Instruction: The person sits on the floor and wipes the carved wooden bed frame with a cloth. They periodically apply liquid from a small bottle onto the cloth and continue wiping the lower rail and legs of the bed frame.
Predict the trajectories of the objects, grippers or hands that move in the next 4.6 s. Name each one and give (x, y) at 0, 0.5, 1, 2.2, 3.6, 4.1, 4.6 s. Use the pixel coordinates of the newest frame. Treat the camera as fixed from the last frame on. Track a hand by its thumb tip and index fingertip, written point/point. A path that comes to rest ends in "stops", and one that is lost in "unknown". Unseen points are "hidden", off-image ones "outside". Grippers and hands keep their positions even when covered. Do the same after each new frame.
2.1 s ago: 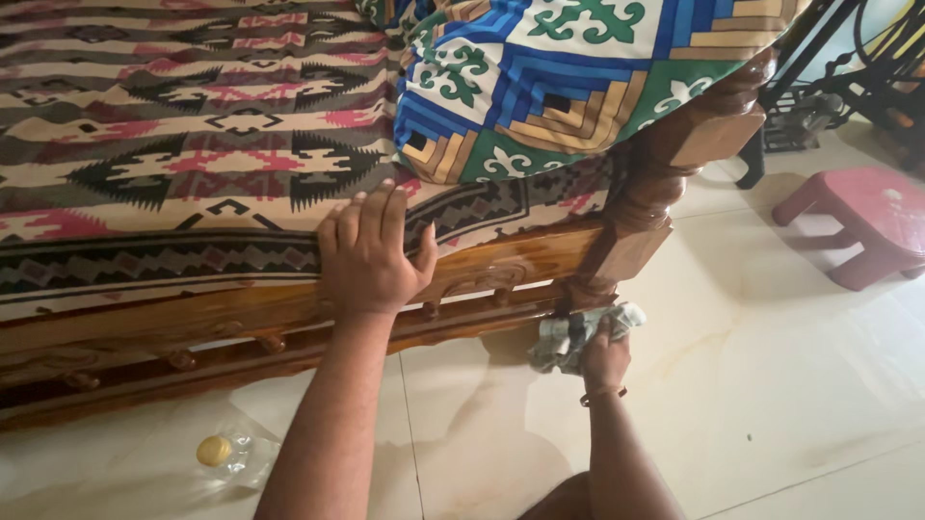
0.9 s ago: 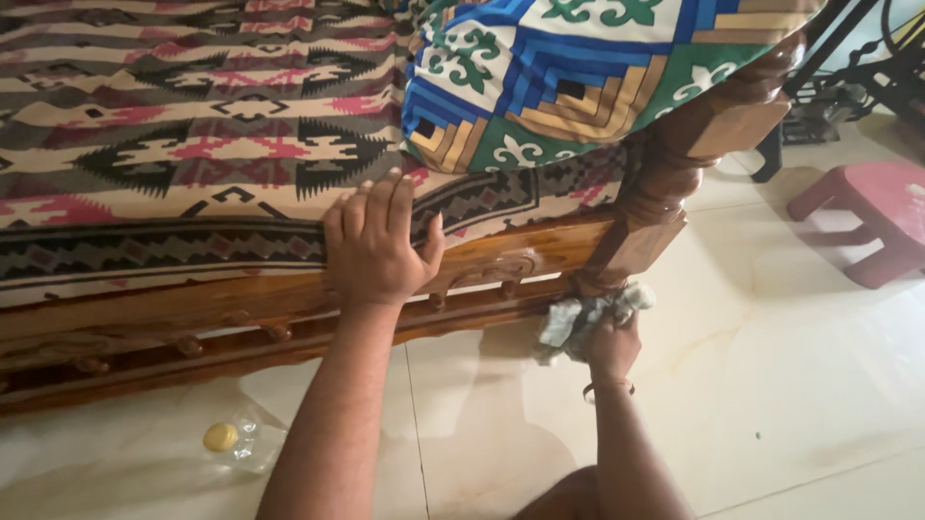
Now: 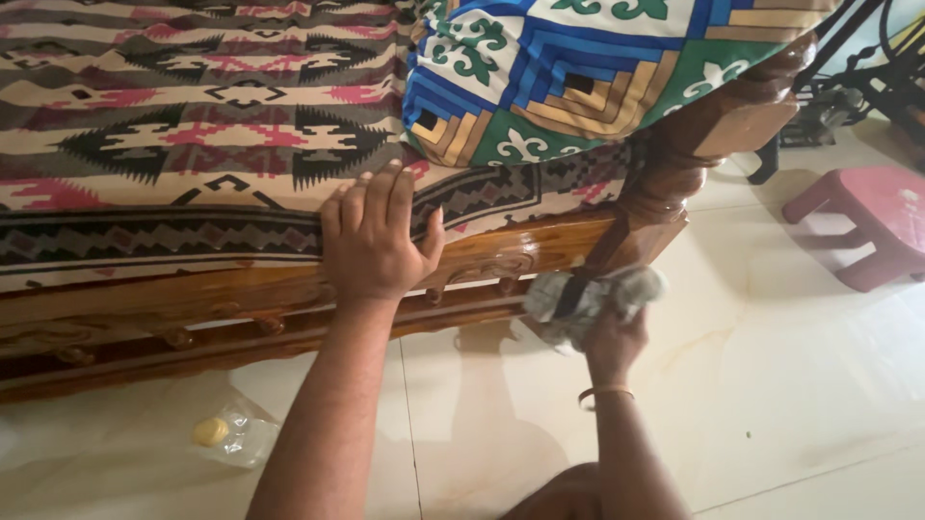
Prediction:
grey-green checked cloth: (587, 299) (580, 315) (575, 314) (588, 321) (584, 314) (580, 308) (580, 304)

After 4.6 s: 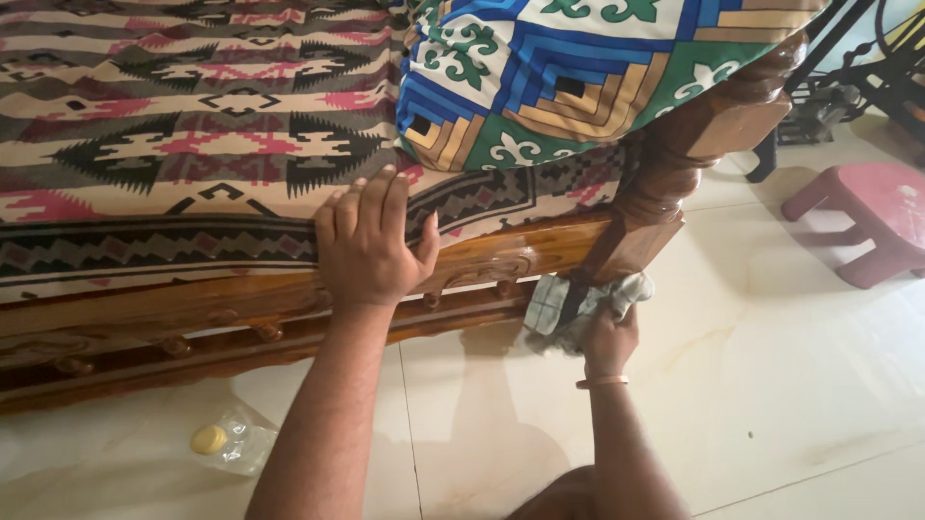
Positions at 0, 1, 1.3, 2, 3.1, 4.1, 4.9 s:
grey-green checked cloth: (581, 308) (588, 295) (598, 288) (578, 304) (578, 310) (591, 300) (667, 185)
right hand: (606, 300)/(615, 284) (598, 301)/(646, 267) (610, 292)/(644, 245) (587, 295)/(624, 292) (591, 298)/(614, 289) (624, 275)/(651, 263) (633, 171)/(737, 148)

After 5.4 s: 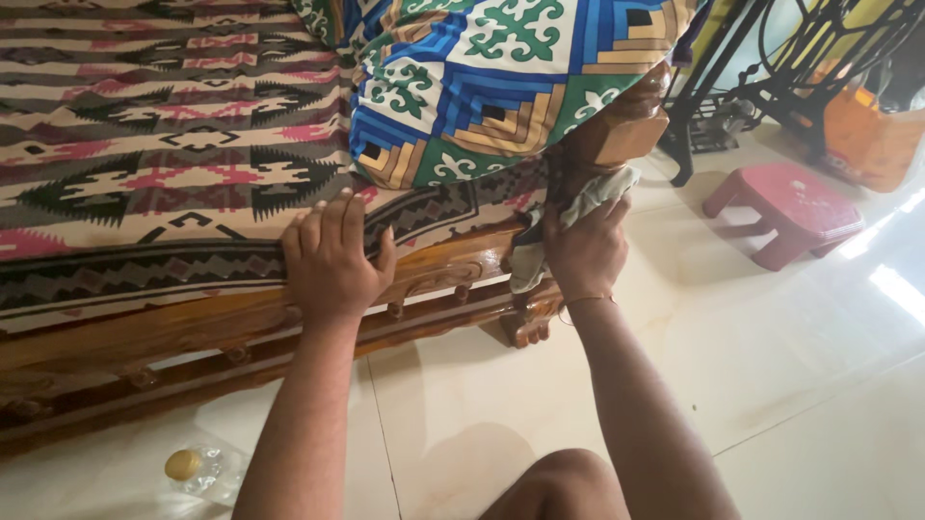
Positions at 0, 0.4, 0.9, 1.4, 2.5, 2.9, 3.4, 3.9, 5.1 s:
grey-green checked cloth: (571, 217) (563, 249) (558, 247) (552, 245) (543, 245) (607, 246) (596, 235) (606, 242) (547, 236)
right hand: (547, 206)/(620, 189) (545, 215)/(618, 193) (554, 205)/(600, 198) (580, 208)/(608, 200) (551, 246)/(564, 211) (618, 212)/(635, 205) (582, 236)/(598, 206) (579, 236)/(588, 239) (528, 261)/(547, 224)

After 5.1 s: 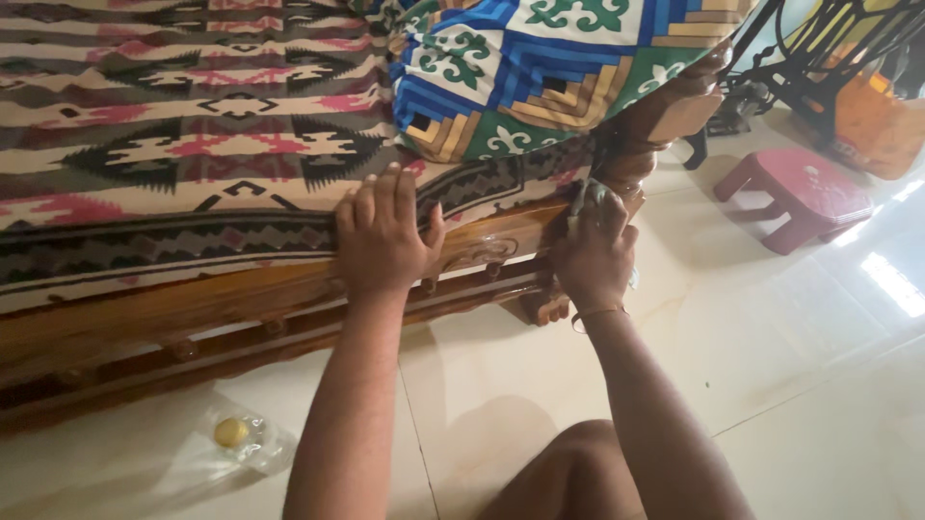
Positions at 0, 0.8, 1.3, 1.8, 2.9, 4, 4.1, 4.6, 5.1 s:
grey-green checked cloth: (585, 214) (646, 234) (638, 245) (643, 248) (638, 253) (570, 263) (551, 282) (499, 333) (491, 340)
clear plastic bottle with yellow cap: (252, 441) (252, 441) (252, 441) (252, 441) (252, 441) (252, 441) (252, 441) (252, 441) (272, 420)
left hand: (432, 205)/(402, 171) (440, 214)/(409, 175) (447, 218)/(408, 180) (456, 222)/(412, 183) (456, 224)/(413, 177) (451, 261)/(401, 175) (452, 270)/(404, 180) (289, 388)/(232, 351) (300, 423)/(263, 401)
right hand: (565, 238)/(586, 201) (567, 231)/(573, 208) (564, 242)/(571, 219) (568, 238)/(575, 221) (572, 224)/(578, 210) (556, 240)/(575, 201) (548, 260)/(570, 234) (512, 312)/(529, 287) (506, 318)/(516, 293)

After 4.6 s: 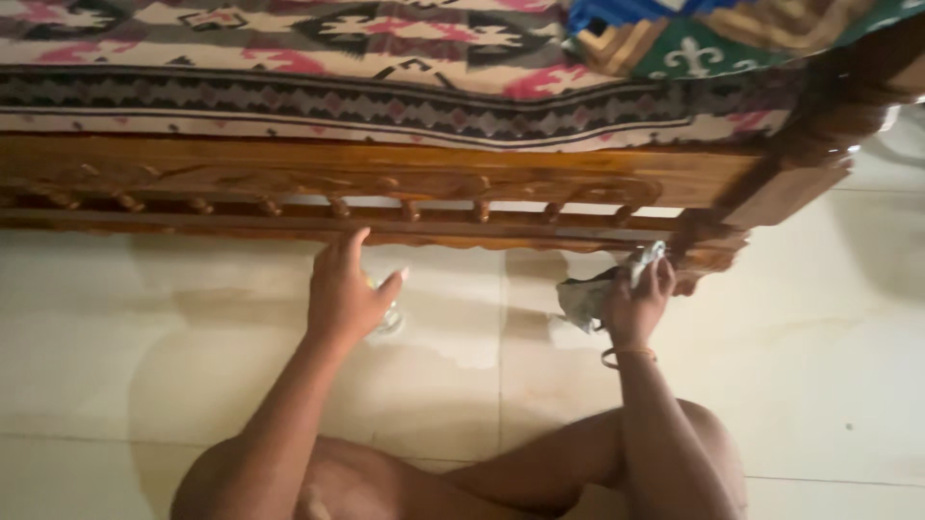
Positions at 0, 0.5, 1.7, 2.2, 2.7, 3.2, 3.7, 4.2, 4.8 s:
grey-green checked cloth: (604, 289) (593, 295) (514, 380) (516, 370) (510, 361) (624, 277) (539, 281) (615, 275) (608, 278)
clear plastic bottle with yellow cap: (383, 311) (381, 302) (427, 403) (427, 388) (423, 367) (422, 328) (405, 315) stops
left hand: (402, 274)/(365, 230) (402, 314)/(378, 288) (442, 392)/(439, 365) (431, 383)/(435, 366) (434, 372)/(425, 338) (427, 345)/(421, 306) (413, 340)/(395, 297) (413, 335)/(389, 294) (415, 337)/(388, 292)
right hand: (625, 271)/(652, 250) (616, 276)/(634, 254) (533, 352)/(511, 326) (533, 343)/(514, 315) (529, 334)/(518, 308) (644, 263)/(685, 250) (540, 292)/(532, 274) (632, 274)/(639, 245) (630, 276)/(627, 248)

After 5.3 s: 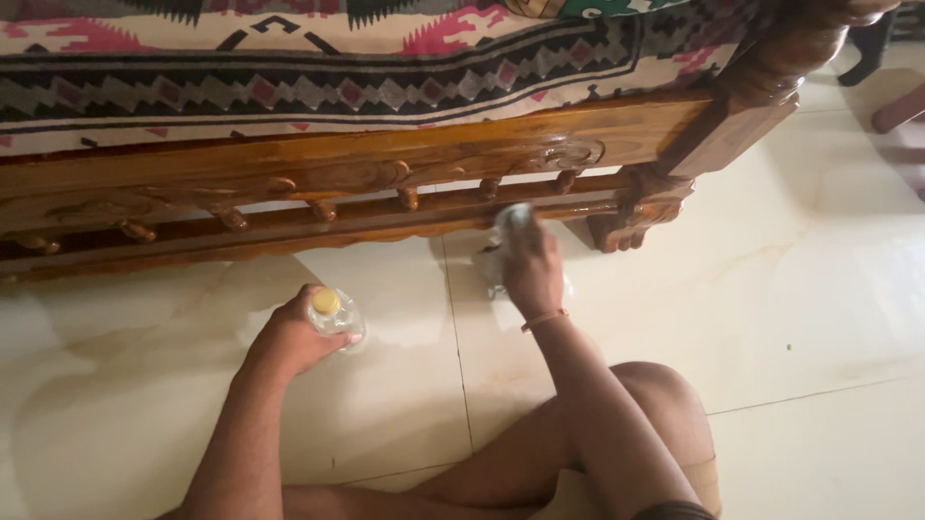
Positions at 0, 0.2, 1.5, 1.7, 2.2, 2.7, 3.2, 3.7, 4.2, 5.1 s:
grey-green checked cloth: (509, 246) (523, 243) (551, 231) (544, 239) (548, 245) (526, 245) (575, 239) (568, 255) (567, 248) (556, 263)
right hand: (513, 248)/(509, 218) (533, 240)/(525, 217) (531, 227)/(587, 199) (545, 226)/(576, 201) (558, 238)/(576, 205) (545, 242)/(542, 218) (598, 222)/(632, 204) (585, 239)/(596, 223) (589, 230)/(628, 214) (585, 249)/(622, 231)

